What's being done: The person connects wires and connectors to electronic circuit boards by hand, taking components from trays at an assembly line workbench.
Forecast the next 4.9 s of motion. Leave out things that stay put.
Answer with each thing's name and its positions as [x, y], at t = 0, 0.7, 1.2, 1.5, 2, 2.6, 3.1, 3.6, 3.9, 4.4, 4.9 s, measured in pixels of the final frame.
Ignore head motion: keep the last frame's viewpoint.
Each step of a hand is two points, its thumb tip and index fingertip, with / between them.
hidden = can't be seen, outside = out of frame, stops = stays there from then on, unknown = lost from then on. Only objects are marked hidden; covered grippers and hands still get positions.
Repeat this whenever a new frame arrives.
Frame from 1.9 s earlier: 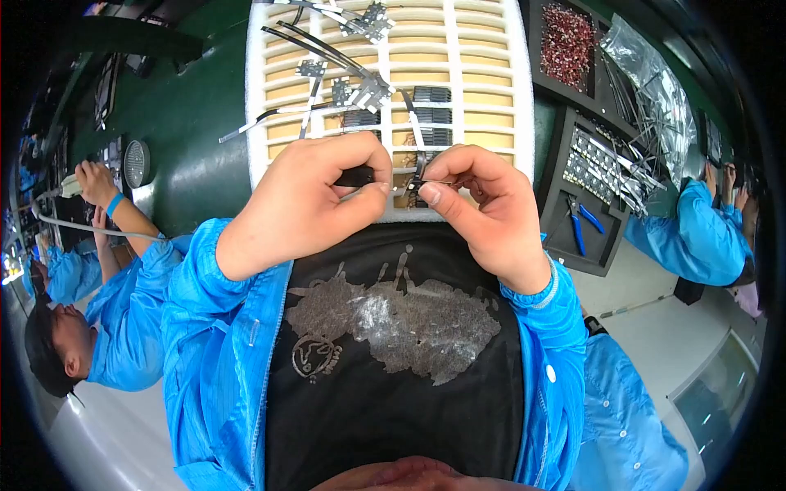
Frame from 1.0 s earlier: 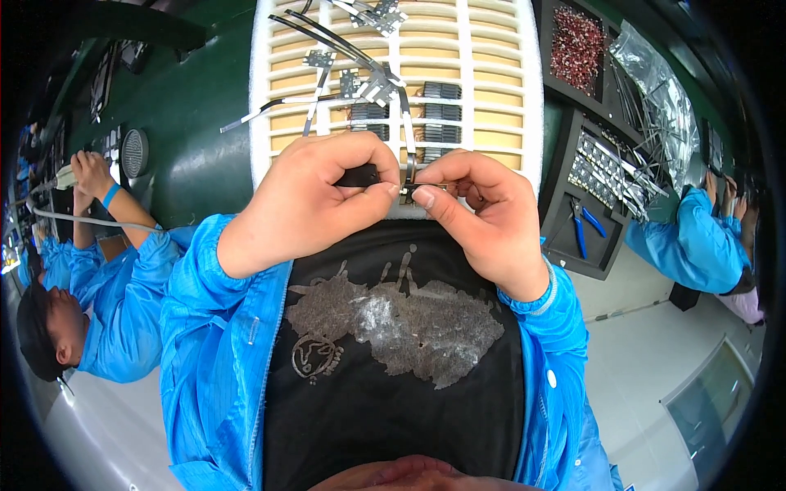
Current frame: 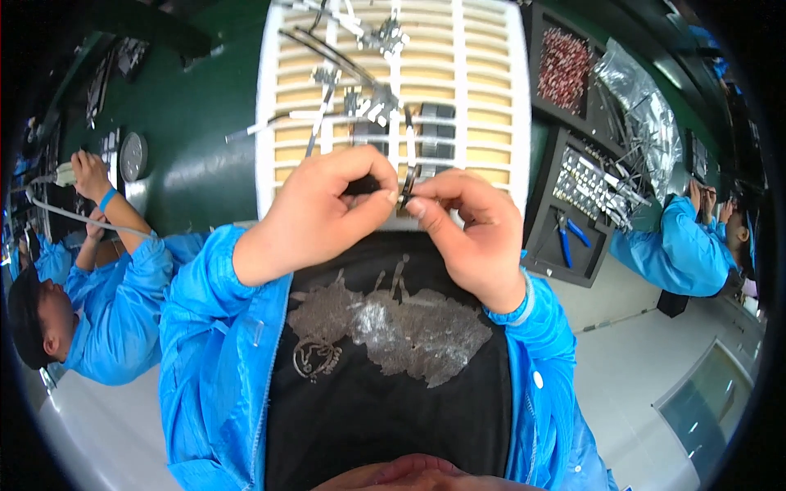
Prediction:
small circuit board with ribbon cable: [409, 200] outside hidden hidden hidden hidden hidden hidden hidden hidden hidden
small circuit board with ribbon cable: [382, 103] [382, 103] [382, 103] [380, 109] [425, 104] [391, 181] [405, 196] [414, 184] [410, 187] [407, 191] [404, 191]
small black speaker module with wires: hidden [361, 169] [361, 169] [352, 173] [344, 161] [362, 181] [361, 190] [345, 179] [344, 181] [349, 182] [354, 188]
left hand: [389, 198]/[388, 189] outside [389, 10]/outside [355, 190]/[353, 163] [355, 170]/[347, 157] [398, 188]/[399, 186] [396, 196]/[391, 191] [375, 181]/[377, 182] [374, 182]/[374, 184] [379, 186]/[380, 194] [387, 186]/[387, 186]
right hand: [415, 205]/[420, 194] [489, 193]/[491, 197] [427, 133]/[439, 116] [397, 127]/[416, 110] [432, 120]/[435, 103] [424, 200]/[411, 188] [412, 202]/[413, 188] [413, 194]/[417, 184] [411, 198]/[415, 187] stops

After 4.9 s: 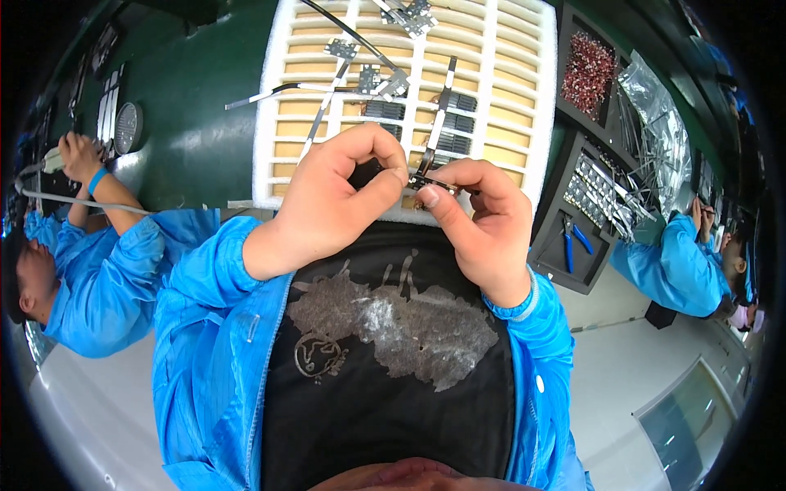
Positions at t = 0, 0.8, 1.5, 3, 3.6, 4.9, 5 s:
small circuit board with ribbon cable: [425, 183] [423, 178] [425, 181] [499, 157] [527, 54] [540, 38] [540, 38]
small black speaker module with wires: [365, 173] [363, 171] [367, 169] [436, 157] [505, 50] [510, 36] [510, 34]
small circuit board with ribbon cable: hidden hidden hidden hidden [423, 20] [415, 18] [407, 18]
small black speaker module with wires: hidden hidden hidden hidden [375, 149] [373, 149] [359, 136]
left hand: [400, 173]/[400, 173] [396, 170]/[394, 169] [398, 172]/[399, 170] [399, 186]/[415, 158] [361, 163]/[365, 135] [355, 149]/[350, 137] [351, 142]/[345, 132]
right hand: [423, 195]/[433, 183] [419, 190]/[429, 181] [422, 190]/[425, 182] [505, 169]/[508, 159] [529, 53]/[529, 51] [421, 30]/[445, 20] [419, 36]/[435, 35]

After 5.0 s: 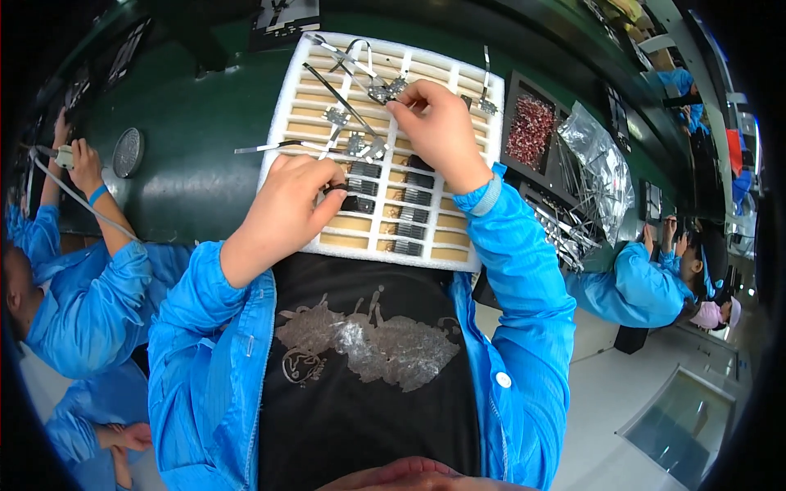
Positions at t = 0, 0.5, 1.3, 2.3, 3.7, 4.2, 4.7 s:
small circuit board with ribbon cable: [384, 93] [421, 171] [418, 211] [423, 207] [412, 216] stops
small black speaker module with wires: [344, 191] [350, 179] [359, 194] [360, 197] [354, 206] [354, 210] [355, 214]
left hand: [337, 195]/[333, 187] [360, 189]/[366, 179] [383, 209]/[383, 200] [376, 196]/[382, 212] [384, 205]/[384, 208] [388, 205]/[387, 207] [381, 210]/[380, 211]
right hand: [393, 110]/[405, 109] [429, 177]/[435, 171] [428, 216]/[437, 206] [433, 213]/[441, 203] [417, 224]/[433, 220] [411, 227]/[427, 223] [408, 231]/[426, 225]

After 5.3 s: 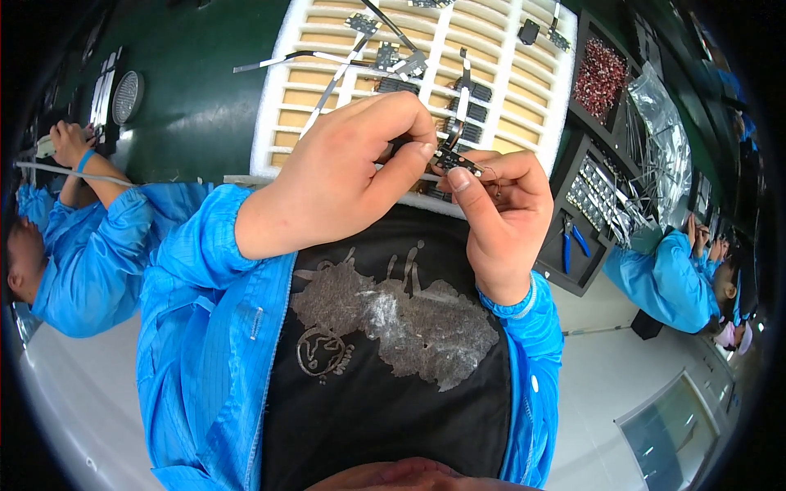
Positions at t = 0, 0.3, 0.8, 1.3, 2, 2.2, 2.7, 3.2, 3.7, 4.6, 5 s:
small circuit board with ribbon cable: [454, 161] [455, 160] [488, 140] [684, 51] [635, 13] hidden hidden hidden hidden hidden hidden
small black speaker module with wires: [391, 150] [394, 149] [434, 143] hidden hidden hidden hidden hidden hidden hidden hidden
small circuit board with ribbon cable: [413, 64] [413, 64] [413, 64] [413, 64] [413, 64] [413, 64] [417, 60] [462, 56] [469, 172] [451, 237] [453, 240]
small black speaker module with wires: hidden hidden hidden [389, 124] [389, 131] [383, 126] [338, 168] [337, 189] [378, 180] [385, 214] [385, 222]
left hand: [419, 147]/[417, 145] [418, 147]/[415, 148] [425, 152]/[442, 127] [367, 137]/[373, 105] [370, 145]/[363, 128] [368, 136]/[363, 122] [347, 175]/[338, 164] [346, 192]/[340, 184] [396, 187]/[411, 183] [413, 226]/[417, 220] [413, 236]/[415, 227]
right hand: [454, 179]/[476, 174] [456, 178]/[478, 175] [493, 158]/[516, 149] [696, 67]/[689, 60] [634, 4]/[640, 7] outside [405, 77]/[433, 44] [462, 61]/[462, 45] [491, 173]/[474, 165] [456, 243]/[454, 226] [456, 247]/[456, 230]

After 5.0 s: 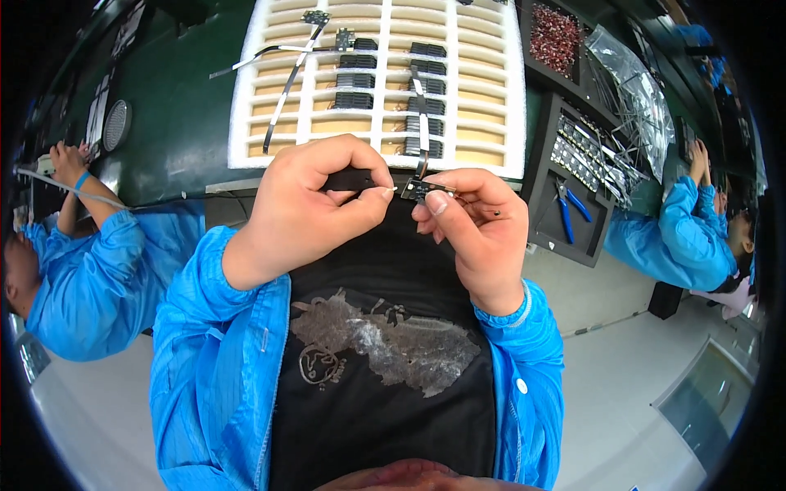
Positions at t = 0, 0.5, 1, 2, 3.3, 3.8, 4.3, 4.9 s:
small circuit board with ribbon cable: [424, 190] [424, 201] [410, 210] [399, 226] [431, 176] outside outside hidden
small black speaker module with wires: [348, 180] [355, 212] [351, 203] [348, 201] [369, 145] hidden outside hidden
left hand: [380, 194]/[380, 182] [373, 204]/[378, 196] [370, 220]/[372, 210] [366, 223]/[363, 219] [407, 173]/[398, 167] unknown
right hand: [430, 201]/[426, 183] [428, 212]/[427, 191] [422, 219]/[419, 201] [404, 234]/[399, 218] [421, 191]/[421, 172] [452, 191]/[455, 177] [463, 234]/[459, 231] [473, 251]/[470, 244]

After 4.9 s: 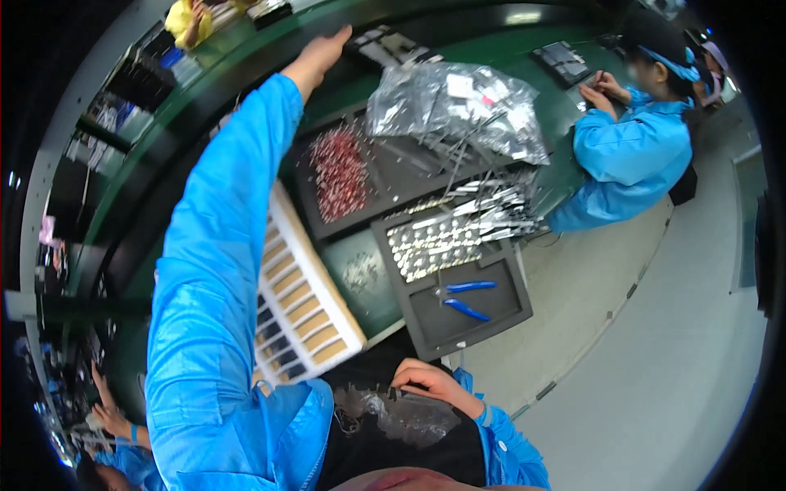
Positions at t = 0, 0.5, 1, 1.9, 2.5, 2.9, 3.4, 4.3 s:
small circuit board with ribbon cable: [192, 290] [192, 290] [202, 268] [245, 375] [256, 396] [343, 368] [329, 368] [328, 368]
small black speaker module with wires: hidden [249, 359] [249, 359] [249, 359] [249, 359] [249, 359] [249, 359] [243, 341]
left hand: [353, 24]/[340, 34] [207, 248]/[199, 239] [214, 256]/[209, 250] [253, 363]/[248, 356] [195, 300]/[190, 285] [247, 358]/[243, 352] [255, 357]/[247, 348] [235, 345]/[238, 342]
right hand: [400, 388]/[395, 385] [394, 407]/[387, 407] [371, 410]/[367, 409] [265, 349]/[269, 334] [301, 341]/[305, 338] [364, 354]/[366, 350] [352, 350]/[355, 346] [350, 352]/[353, 349]

